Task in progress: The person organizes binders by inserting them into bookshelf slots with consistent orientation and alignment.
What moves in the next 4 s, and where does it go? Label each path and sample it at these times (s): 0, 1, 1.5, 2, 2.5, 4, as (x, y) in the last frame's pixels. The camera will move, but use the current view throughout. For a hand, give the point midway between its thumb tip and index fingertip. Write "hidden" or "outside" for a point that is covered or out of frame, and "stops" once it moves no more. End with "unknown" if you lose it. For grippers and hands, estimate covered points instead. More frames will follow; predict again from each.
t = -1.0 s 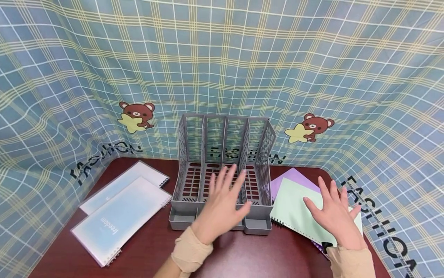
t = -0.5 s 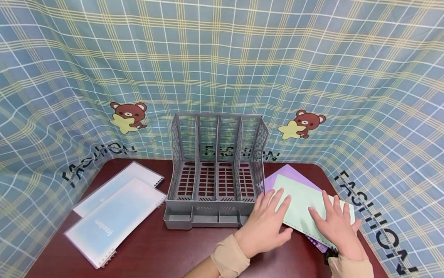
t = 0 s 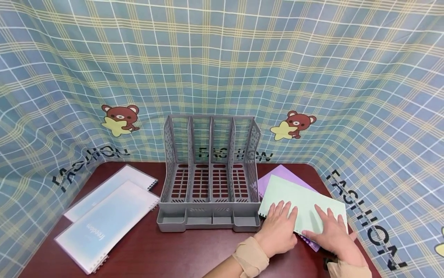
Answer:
light green spiral binder: (300, 207) (300, 207) (302, 210) (303, 208) (303, 208) (311, 200)
left hand: (295, 220) (289, 223) (290, 222) (291, 220) (292, 218) (283, 190)
right hand: (310, 218) (307, 230) (306, 226) (308, 223) (309, 223) (316, 206)

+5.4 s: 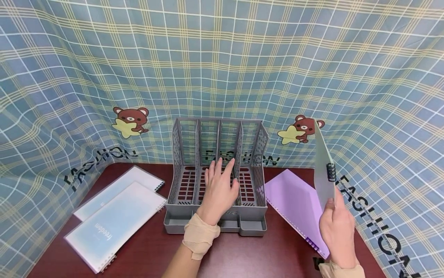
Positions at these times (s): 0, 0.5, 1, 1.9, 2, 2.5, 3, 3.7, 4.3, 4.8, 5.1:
light green spiral binder: (323, 176) (321, 169) (317, 161) (320, 148) (321, 146) (311, 142) (302, 142) (291, 144) (288, 144) stops
left hand: (236, 169) (214, 164) (190, 161) (171, 167) (169, 167) (168, 165) (169, 161) (173, 159) (172, 156) (174, 153) (177, 159)
right hand: (334, 190) (328, 195) (322, 192) (316, 181) (314, 182) (305, 174) (297, 173) (286, 179) (283, 176) stops

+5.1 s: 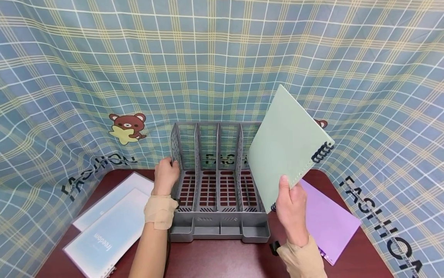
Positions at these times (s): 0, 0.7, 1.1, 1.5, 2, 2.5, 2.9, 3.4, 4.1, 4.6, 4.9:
light green spiral binder: (285, 147) (280, 149) (273, 152) (270, 156) (266, 159) (265, 161) stops
right hand: (283, 182) (277, 177) (271, 178) (268, 179) (266, 181) (265, 183) (264, 183) (265, 190) stops

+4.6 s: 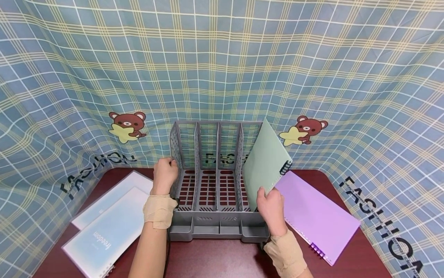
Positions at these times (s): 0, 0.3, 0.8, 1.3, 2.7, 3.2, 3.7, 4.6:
left hand: (174, 165) (175, 165) (171, 153) (177, 152) (323, 215) (315, 217) (310, 216) (306, 219)
right hand: (264, 194) (263, 192) (270, 185) (315, 174) (331, 201) (327, 215) (319, 227) (314, 233)

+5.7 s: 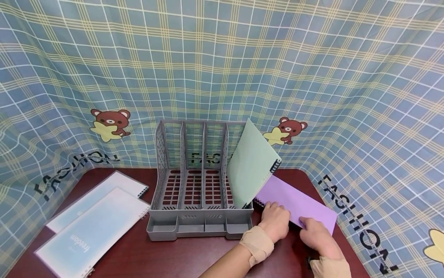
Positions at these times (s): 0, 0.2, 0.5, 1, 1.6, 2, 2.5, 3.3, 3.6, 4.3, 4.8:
purple spiral binder: (295, 202) (295, 203) (295, 203) (296, 204) (296, 205) (303, 204) (306, 192) (319, 177) (334, 169) (357, 153) (365, 151)
left hand: (287, 224) (286, 222) (285, 223) (287, 222) (289, 221) (302, 214) (301, 193) (277, 177) (258, 168) (228, 159) (203, 154)
right hand: (302, 227) (303, 229) (303, 227) (303, 223) (302, 219) (304, 216) (315, 208) (329, 201) (336, 201) (336, 195) (340, 186)

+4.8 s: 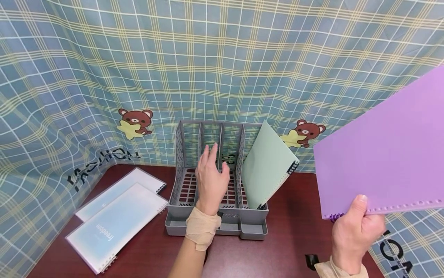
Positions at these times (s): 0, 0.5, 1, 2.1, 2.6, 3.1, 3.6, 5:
purple spiral binder: (388, 154) (383, 150) (370, 142) (336, 137) (297, 139) (279, 145) (268, 152) (260, 164)
left hand: (221, 153) (194, 152) (176, 154) (177, 154) (178, 161) stops
right hand: (361, 190) (364, 185) (352, 184) (301, 181) (279, 179) (268, 180) (259, 184) (254, 191)

